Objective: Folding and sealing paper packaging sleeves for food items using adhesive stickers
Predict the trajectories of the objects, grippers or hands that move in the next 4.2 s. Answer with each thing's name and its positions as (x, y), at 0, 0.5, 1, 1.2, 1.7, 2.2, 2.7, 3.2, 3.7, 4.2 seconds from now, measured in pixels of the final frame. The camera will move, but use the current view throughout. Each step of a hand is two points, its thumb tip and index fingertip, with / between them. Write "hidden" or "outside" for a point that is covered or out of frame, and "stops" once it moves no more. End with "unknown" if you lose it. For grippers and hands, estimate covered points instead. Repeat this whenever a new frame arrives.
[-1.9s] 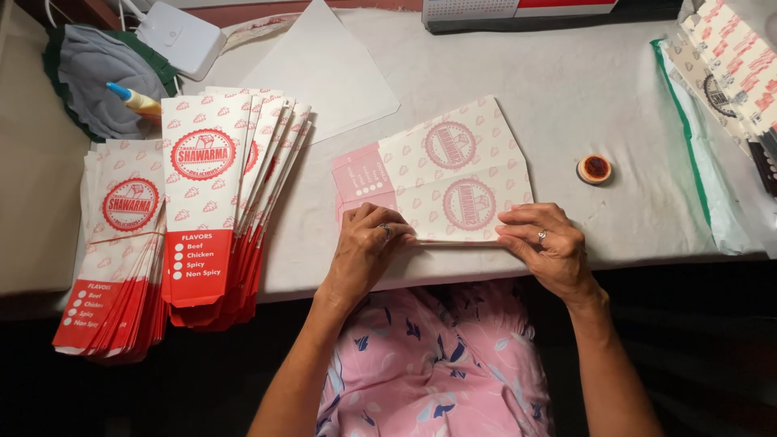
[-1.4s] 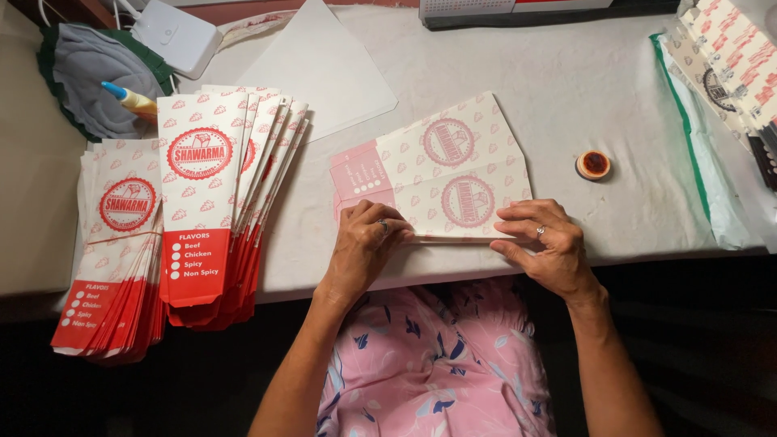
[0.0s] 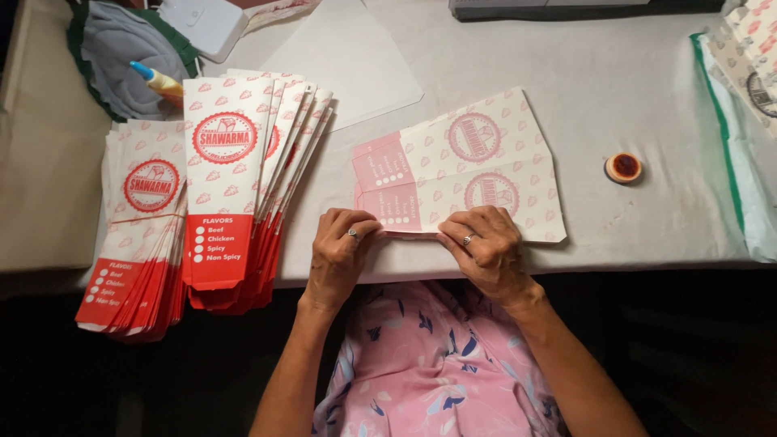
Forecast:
left hand: (383, 226)/(380, 228) (384, 227)/(375, 230) (383, 228)/(373, 230) (382, 224)/(372, 229) (382, 219)/(371, 226) (382, 219)/(369, 229) (376, 224)/(394, 227) (400, 248)/(407, 225) (441, 270)/(441, 227) (447, 282)/(443, 225)
right hand: (437, 229)/(444, 234) (440, 231)/(445, 234) (426, 228)/(433, 233) (426, 227)/(434, 232) (427, 224)/(434, 222) (429, 224)/(432, 219) (431, 227)/(431, 220) (440, 226)/(451, 224) (467, 225)/(473, 223) (486, 228)/(498, 224)

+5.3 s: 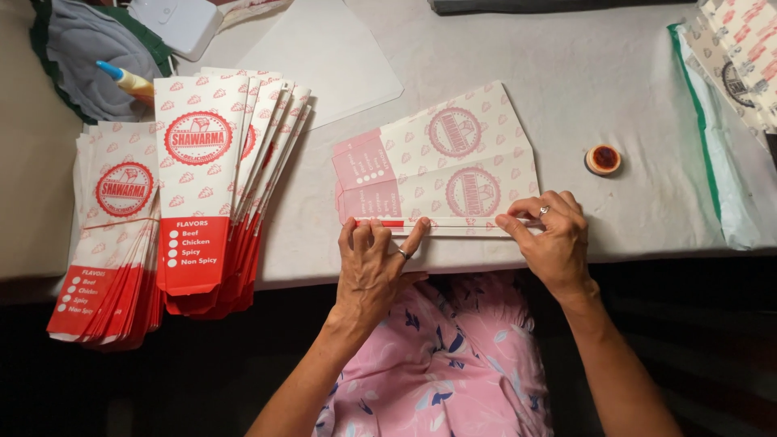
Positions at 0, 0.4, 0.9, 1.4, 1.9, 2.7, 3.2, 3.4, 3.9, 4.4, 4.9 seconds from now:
small round orange cap: (603, 159) (603, 159) (593, 159) (534, 223) (528, 223) (391, 218) (349, 220) (319, 213) (316, 211) (309, 217) (309, 217)
left hand: (418, 273)/(426, 221) (420, 273)/(425, 221) (425, 274)/(427, 222) (423, 272)/(421, 221) (423, 273)/(421, 220) (422, 253)/(401, 211) (373, 225)/(367, 214) (333, 216)/(322, 203) (332, 216)/(323, 205) (363, 221)/(364, 229) (361, 219)/(363, 224)
right hand: (498, 215)/(512, 215) (525, 216)/(529, 207) (576, 160)/(586, 160) (528, 233)/(526, 213) (521, 231)/(521, 211) (451, 239)/(454, 223) (457, 236)/(456, 226) (458, 235)/(456, 225) (457, 235)/(456, 225) (456, 231)/(456, 223) (455, 222)/(459, 222)

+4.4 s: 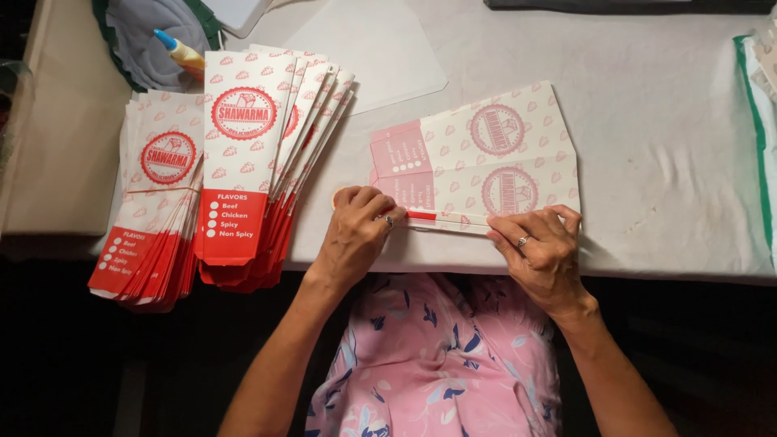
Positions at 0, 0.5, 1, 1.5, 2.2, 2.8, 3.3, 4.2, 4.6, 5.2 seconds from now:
red and white shawarma paper sleeve: (478, 164) (478, 164) (478, 162) (477, 161) (477, 157) (476, 158) (472, 167) (479, 183) stops
left hand: (396, 211)/(396, 218) (394, 209)/(396, 213) (430, 224)/(441, 211) (465, 244)/(461, 226) (474, 236)/(463, 203) (475, 237)/(459, 204) (474, 234)/(460, 201) (431, 210)/(437, 201) (421, 203)/(426, 201) (417, 202)/(422, 205)
right hand: (489, 229)/(490, 222) (489, 221)/(493, 221) (488, 218)/(493, 219) (488, 218)/(493, 220) (483, 211)/(487, 211) (472, 90)/(471, 102) (473, 112)/(485, 114) (474, 207)/(474, 208) (477, 211)/(475, 210) (546, 221)/(544, 221)

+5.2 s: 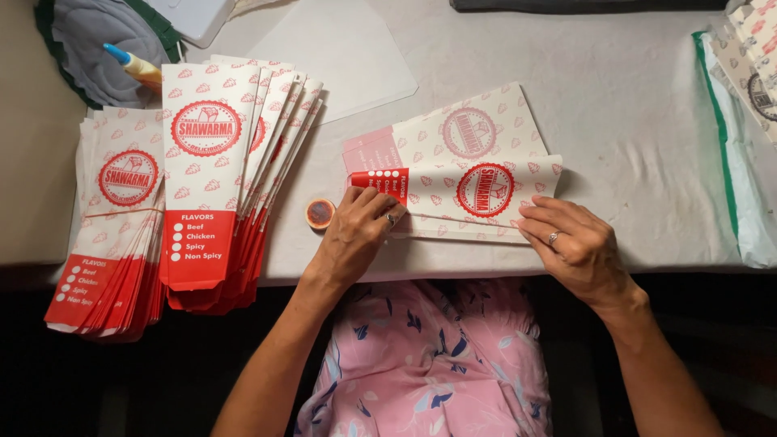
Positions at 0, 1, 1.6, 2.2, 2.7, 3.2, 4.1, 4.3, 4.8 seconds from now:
small round orange cap: (319, 214) (319, 214) (319, 214) (319, 214) (319, 214) (319, 214) (319, 214) (319, 214) (343, 194)
left hand: (394, 212)/(398, 215) (389, 203)/(401, 213) (392, 209)/(404, 213) (393, 213)/(408, 217) (391, 214)/(404, 220) (408, 211)/(411, 216) (479, 292)/(457, 214) (473, 295)/(457, 220) (453, 255)/(453, 225)
right hand: (523, 226)/(520, 225) (537, 225)/(537, 223) (539, 230)/(539, 229) (537, 231)/(540, 230) (538, 230)/(537, 227) (538, 232)/(521, 227) (500, 248)/(498, 231) (473, 224)/(479, 221) (339, 212)/(334, 206)

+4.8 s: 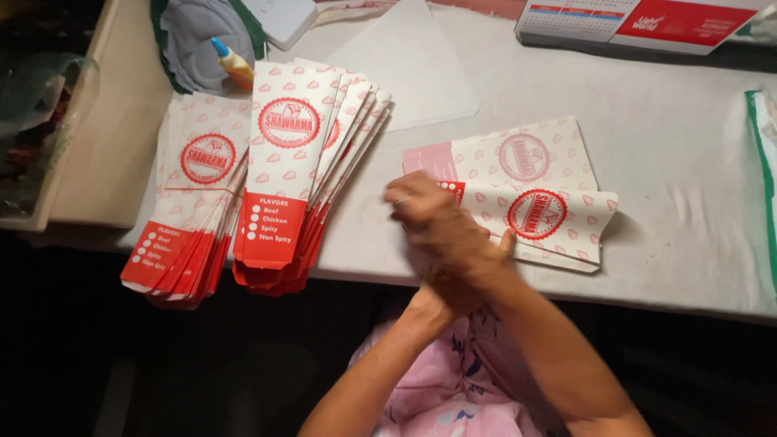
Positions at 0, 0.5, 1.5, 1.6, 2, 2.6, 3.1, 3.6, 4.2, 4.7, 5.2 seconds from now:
red and white shawarma paper sleeve: (510, 211) (511, 208) (507, 208) (504, 210) (503, 207) (504, 208) (504, 211) (469, 152) (291, 146) stops
red and white shawarma paper sleeve: (503, 171) (503, 171) (503, 171) (503, 171) (503, 171) (503, 171) (503, 171) (503, 171) (503, 171) (502, 189) (502, 189)
small round orange cap: (399, 199) (443, 185) (418, 186) (400, 186) (582, 181) (425, 184) (651, 198) (644, 199) (655, 196) stops
left hand: (491, 272)/(496, 242) (496, 290)/(501, 253) (495, 293)/(500, 253) (495, 291)/(497, 256) (495, 293)/(513, 232) (494, 293)/(499, 248) (472, 245)/(507, 228) (417, 166)/(442, 148) (323, 213)/(268, 173) (319, 212)/(276, 171) (323, 219)/(270, 169)
right hand: (395, 215)/(391, 209) (434, 203)/(434, 189) (417, 204)/(417, 191) (398, 205)/(398, 193) (573, 197)/(577, 183) (427, 203)/(425, 191) (640, 195)/(644, 182) (635, 195)/(640, 188) (632, 197)/(650, 182) (527, 250)/(529, 239) (515, 252)/(519, 250)

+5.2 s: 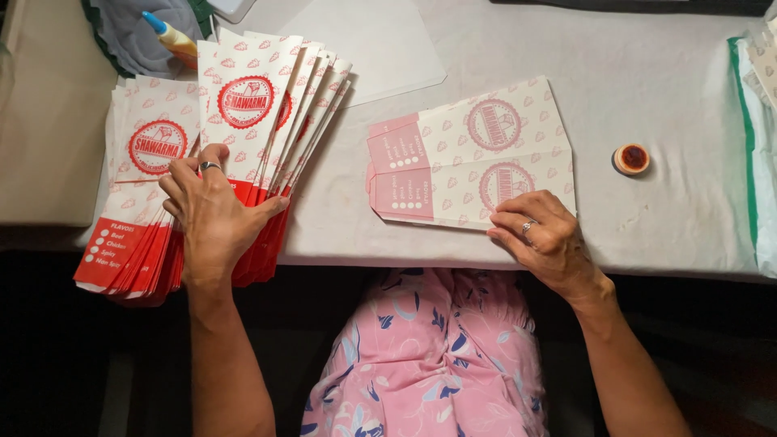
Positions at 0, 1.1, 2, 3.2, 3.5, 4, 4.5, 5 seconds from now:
left hand: (285, 204)/(223, 154) (443, 219)/(439, 213) (441, 215)/(438, 213) (439, 220)/(437, 215) (434, 213)/(437, 213) (436, 214)/(440, 213) (393, 210)/(390, 212) (394, 210)/(384, 212)
right hand: (488, 226)/(493, 224) (493, 222)/(494, 219) (492, 220)/(493, 219) (491, 217)/(495, 220) (483, 221)/(491, 219) (445, 217)/(450, 217) (443, 215)/(447, 217) (435, 214)/(442, 218)

